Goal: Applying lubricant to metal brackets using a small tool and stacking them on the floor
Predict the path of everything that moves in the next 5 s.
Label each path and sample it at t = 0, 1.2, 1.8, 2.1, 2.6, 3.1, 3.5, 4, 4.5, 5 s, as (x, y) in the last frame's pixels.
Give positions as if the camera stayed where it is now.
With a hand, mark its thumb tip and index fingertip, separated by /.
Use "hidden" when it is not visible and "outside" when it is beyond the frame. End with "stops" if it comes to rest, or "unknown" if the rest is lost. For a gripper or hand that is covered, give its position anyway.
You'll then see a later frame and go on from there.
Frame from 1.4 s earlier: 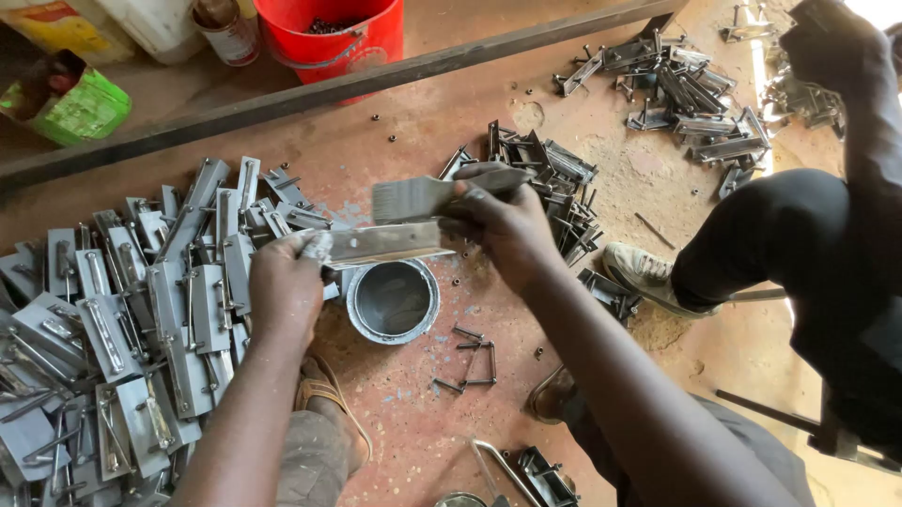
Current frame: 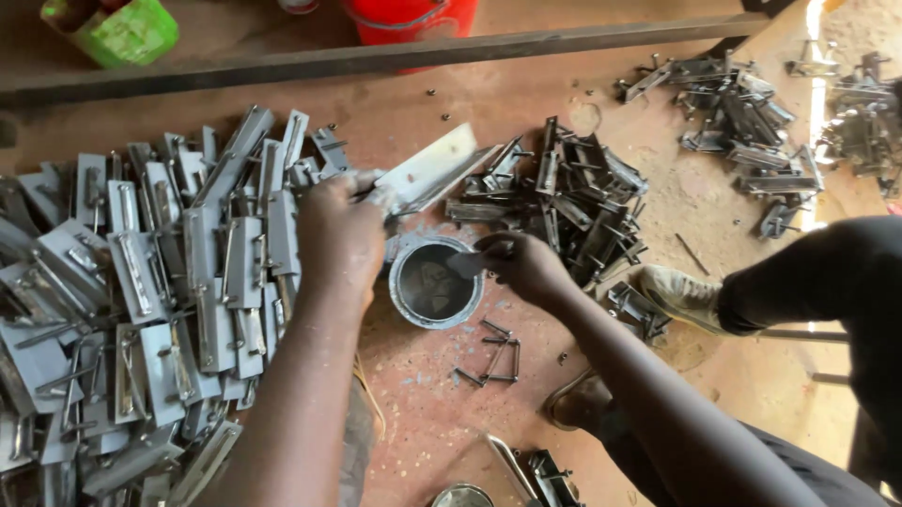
paint brush: (479, 259) (532, 248) (524, 246) (506, 240) (531, 222) (577, 204) (583, 213) (579, 198) (577, 193) (588, 182)
grey metal angle bracket: (426, 172) (436, 198) (478, 259) (463, 241) (463, 234) (447, 227) (440, 219) (429, 212) (434, 213) (419, 206)
left hand: (383, 191)/(382, 177) (380, 201)/(384, 193) (443, 245)/(447, 241) (436, 241)/(443, 236) (407, 213)/(416, 208) (387, 203)/(393, 199) (377, 198)/(378, 191) (362, 200)/(363, 190) (375, 203)/(373, 191) (344, 200)/(343, 185)
right hand: (486, 266)/(480, 247) (568, 222)/(557, 232) (554, 208)/(544, 222) (539, 203)/(531, 216) (567, 186)/(560, 201) (619, 173)/(612, 177) (617, 180)/(605, 191) (620, 172)/(604, 181) (589, 176)/(587, 182) (622, 163)/(615, 170)

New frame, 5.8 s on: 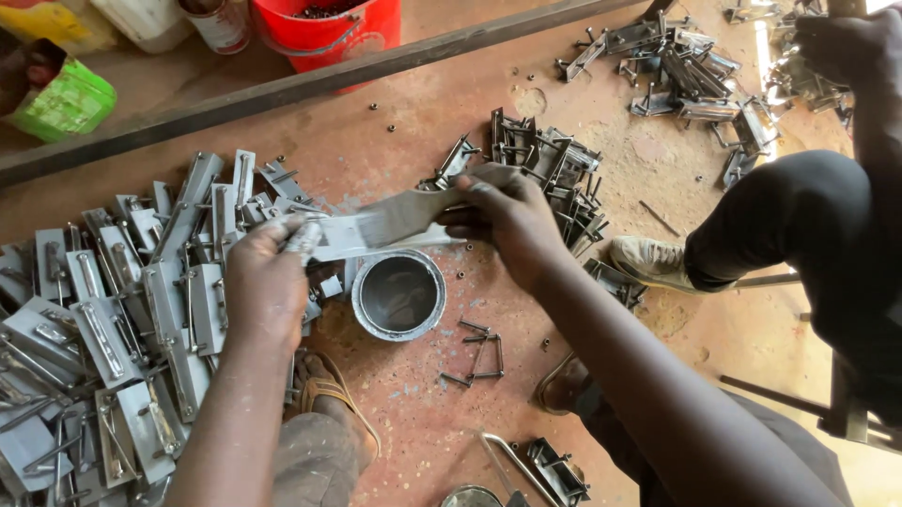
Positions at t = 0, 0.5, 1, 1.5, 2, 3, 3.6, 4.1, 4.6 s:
paint brush: (430, 206) (507, 166) (515, 151) (484, 183) (485, 196) (433, 239) (508, 233) hidden hidden
grey metal angle bracket: (374, 235) (384, 252) (405, 267) (390, 257) (344, 229) (375, 254) (348, 226) (379, 236) (400, 238)
metal strip with two bolts: (472, 356) (472, 356) (472, 356) (472, 356) (472, 356) (472, 356) (472, 356) (480, 356) (511, 233)
left hand: (307, 234)/(311, 217) (324, 237)/(335, 230) (386, 274)/(395, 269) (350, 239)/(358, 219) (293, 217)/(302, 202) (331, 245)/(332, 235) (287, 224)/(289, 206) (322, 231)/(333, 218) (348, 221)/(356, 214)
right hand: (459, 181)/(459, 186) (539, 145)/(540, 151) (549, 139)/(544, 145) (517, 165)/(516, 172) (505, 176)/(507, 180) (440, 217)/(442, 206) (528, 194)/(521, 201) (502, 354)/(510, 357) (501, 268)/(523, 284)

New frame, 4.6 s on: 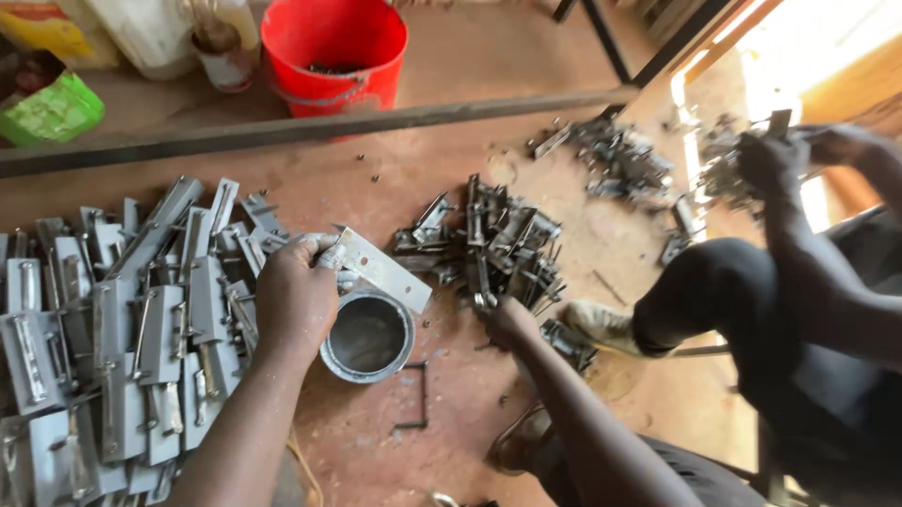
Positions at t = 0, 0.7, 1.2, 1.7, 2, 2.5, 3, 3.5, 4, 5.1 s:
paint brush: hidden (494, 305) (465, 278) (455, 290) (454, 288) (463, 281) (474, 308) (487, 377) (478, 346) (460, 365)
grey metal angle bracket: (382, 270) (393, 263) (391, 264) (384, 267) (390, 271) (429, 299) (428, 368) (405, 344) (451, 263) (411, 289)
metal strip with two bolts: (481, 279) (467, 253) (437, 269) (421, 286) (411, 287) (423, 293) (417, 376) hidden hidden hidden
left hand: (335, 249)/(343, 244) (350, 244)/(356, 238) (357, 239)/(362, 236) (352, 241)/(355, 238) (359, 247)/(364, 242) (394, 257)/(403, 255) (412, 301)/(426, 306) (381, 298)/(379, 284) (424, 300)/(418, 333) (436, 290)/(435, 323)
right hand: (466, 314)/(486, 332) (459, 245)/(453, 263) (433, 271)/(432, 279) (426, 285)/(429, 290) (411, 307)/(433, 285) (422, 306)/(455, 268) (449, 328)/(426, 307) (439, 341)/(431, 343) (456, 287)/(450, 285) (421, 317)/(415, 309)

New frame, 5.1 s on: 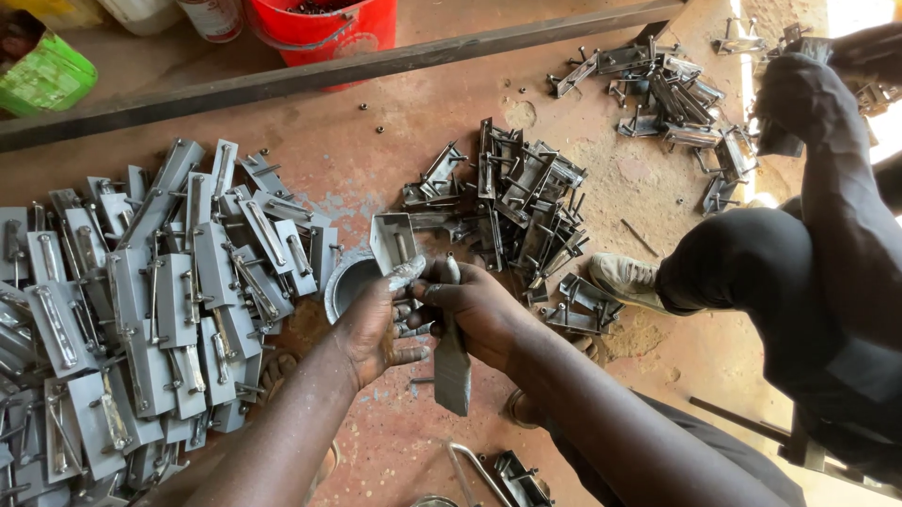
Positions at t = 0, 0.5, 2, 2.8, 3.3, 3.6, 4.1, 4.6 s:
paint brush: (451, 338) (479, 325) (401, 295) (415, 278) (420, 264) (501, 180) (501, 171) (433, 213)
grey metal angle bracket: (397, 258) (393, 277) (343, 306) (345, 323) (347, 313) (353, 269) (316, 197) (313, 184)
left hand: (424, 258)/(427, 291) (407, 275)/(387, 297) (359, 291)/(323, 335) (360, 302)/(329, 340) (360, 296)/(335, 329) (358, 250)/(357, 298) (352, 245)/(264, 183) (349, 246)/(271, 188)
right hand: (407, 288)/(403, 279) (425, 288)/(421, 301) (422, 283)/(424, 285) (422, 279)/(421, 265) (437, 264)/(432, 248) (511, 185)/(501, 180) (547, 163)/(525, 167) (476, 201)/(464, 203)

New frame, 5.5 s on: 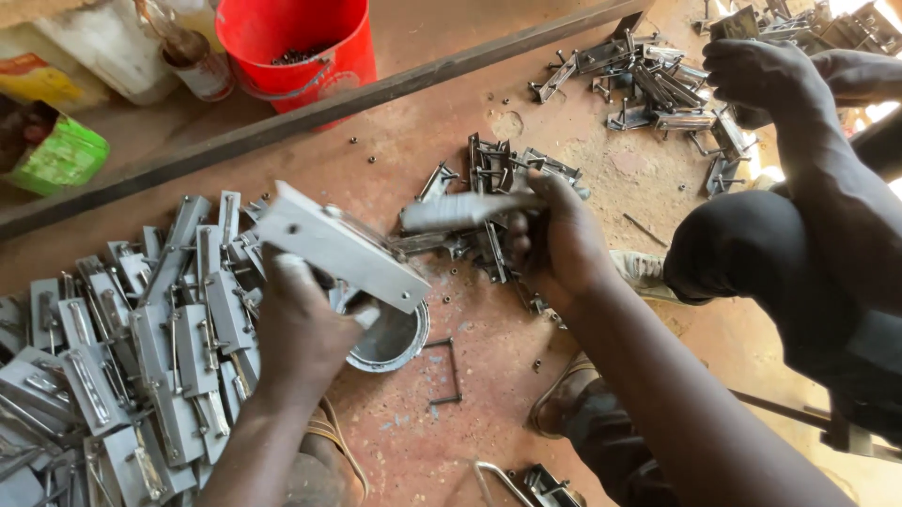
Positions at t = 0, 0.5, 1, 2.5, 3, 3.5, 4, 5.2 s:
paint brush: (472, 210) (462, 251) (448, 248) (435, 257) (460, 225) (472, 239) (496, 201) (503, 401)
grey metal angle bracket: (342, 248) (290, 251) (271, 247) (230, 239) (286, 243) (409, 326) (394, 309) (327, 264)
metal strip with two bolts: (364, 232) (324, 232) (315, 223) (273, 210) (323, 218) hidden hidden hidden
metal strip with two bolts: (454, 370) (454, 370) (454, 370) (454, 370) (454, 370) (454, 370) (454, 370) (473, 356)
left hand: (379, 304)/(305, 256) (373, 294)/(231, 232) (370, 283)/(218, 228) (335, 261)/(165, 222) (344, 276)/(257, 216) (377, 378)/(394, 307) (374, 372)/(365, 303) (348, 321)/(298, 274)
right hand: (529, 176)/(516, 196) (513, 204)/(514, 224) (494, 209)/(497, 230) (481, 222)/(483, 238) (504, 189)/(506, 206) (494, 197)/(495, 205) (518, 163)/(518, 180) (471, 362)/(480, 359)

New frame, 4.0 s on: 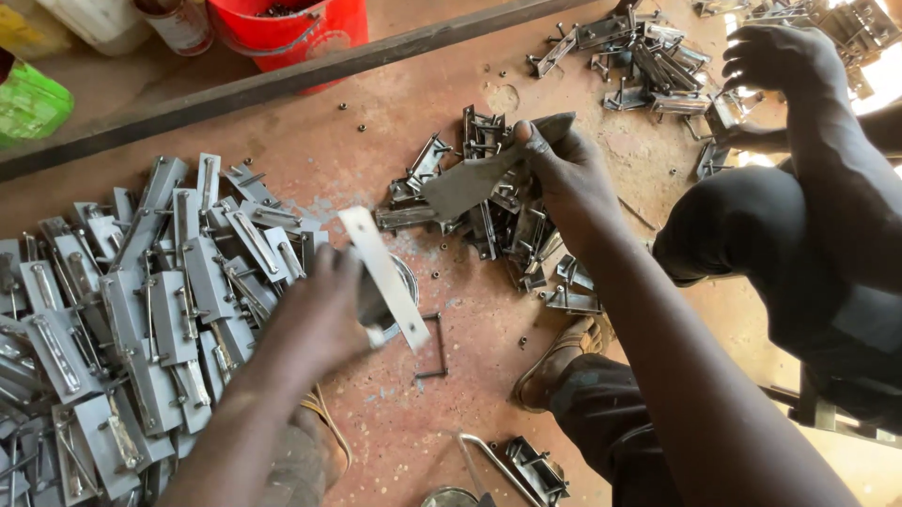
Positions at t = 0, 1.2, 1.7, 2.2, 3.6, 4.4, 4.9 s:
paint brush: (493, 169) (486, 376) (529, 265) (498, 284) (484, 297) (489, 303) (508, 321)
grey metal angle bracket: (383, 277) (314, 228) (361, 218) (383, 220) (385, 237) (400, 238) (443, 304)
metal strip with two bolts: (440, 345) (458, 332) (489, 177) (446, 204) (428, 228) (400, 239) (437, 305)
left hand: (362, 341)/(354, 271) (335, 289)/(282, 238) (383, 270)/(323, 204) (380, 281)/(348, 204) (373, 293)/(356, 219) (395, 302)/(372, 227) (389, 293)/(387, 273)
right hand: (519, 130)/(518, 148) (456, 338)/(465, 335) (501, 183)/(505, 193) (452, 204)/(455, 224) (436, 231)/(441, 252) (404, 269)/(419, 241) (424, 292)/(450, 300)

